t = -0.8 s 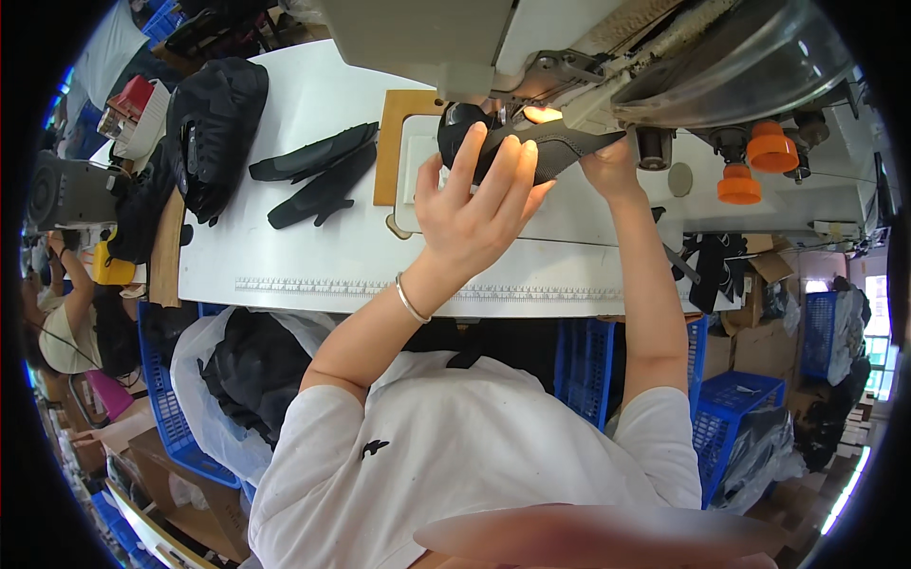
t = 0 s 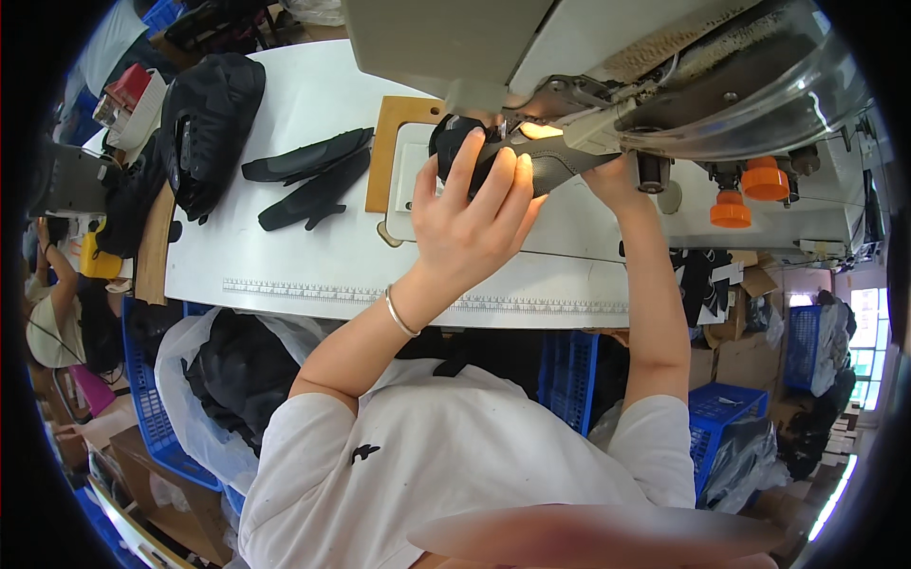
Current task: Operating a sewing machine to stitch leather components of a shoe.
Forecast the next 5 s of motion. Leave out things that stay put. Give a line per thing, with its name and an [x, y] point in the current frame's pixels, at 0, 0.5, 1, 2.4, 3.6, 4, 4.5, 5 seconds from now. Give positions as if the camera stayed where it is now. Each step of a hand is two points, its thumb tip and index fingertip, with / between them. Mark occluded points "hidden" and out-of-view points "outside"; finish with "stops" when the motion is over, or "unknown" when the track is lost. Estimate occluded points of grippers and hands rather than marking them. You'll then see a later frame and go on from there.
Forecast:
black leather shoe upper: [524, 156] [517, 161] [512, 163] [512, 177] [500, 191] stops
left hand: [525, 193]/[517, 166] [511, 194]/[511, 164] [498, 191]/[505, 163] [479, 184]/[502, 152] [476, 175]/[486, 153] [477, 172]/[482, 158] [469, 171]/[480, 155] [468, 174]/[479, 155]
right hand: [565, 153]/[563, 141] [570, 168]/[572, 159] [576, 185]/[575, 168] [526, 223]/[528, 160] [509, 223]/[509, 183] [514, 215]/[513, 180] [516, 203]/[513, 175] [523, 187]/[515, 167]

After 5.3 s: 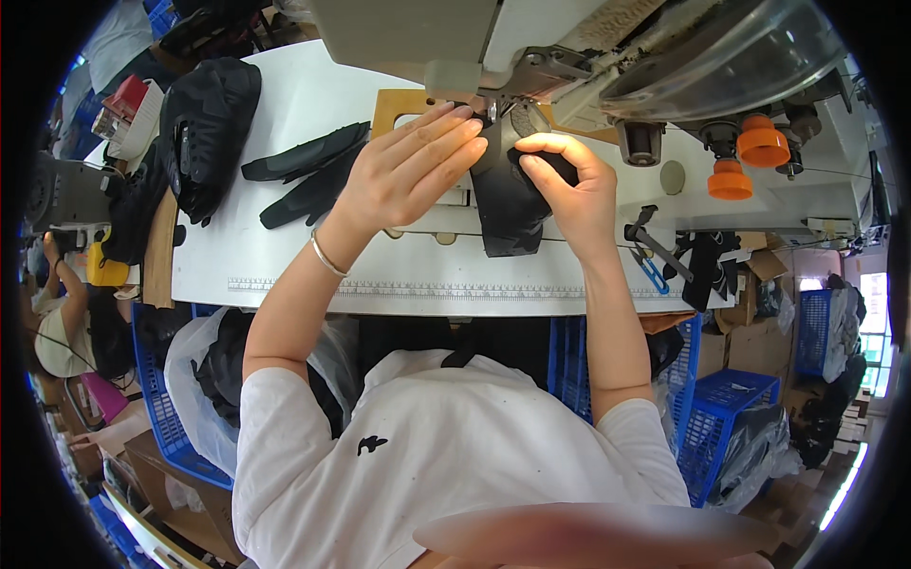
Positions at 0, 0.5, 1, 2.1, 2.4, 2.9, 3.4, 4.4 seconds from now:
black leather shoe upper: [501, 174] [502, 172] [505, 165] [511, 137] [512, 124] [498, 112] [485, 109] [334, 185]
left hand: [457, 158]/[470, 138] [445, 150]/[466, 132] [444, 142]/[464, 123] [454, 147]/[475, 128] [461, 150]/[474, 131] [454, 150]/[477, 126] [446, 154]/[440, 136] [368, 214]/[372, 194]
right hand: [520, 160]/[513, 144] [518, 148]/[514, 136] [509, 159]/[521, 128] [544, 176]/[519, 137] [554, 162]/[522, 125] [549, 149]/[552, 142] [579, 158]/[560, 111] [368, 162]/[378, 160]

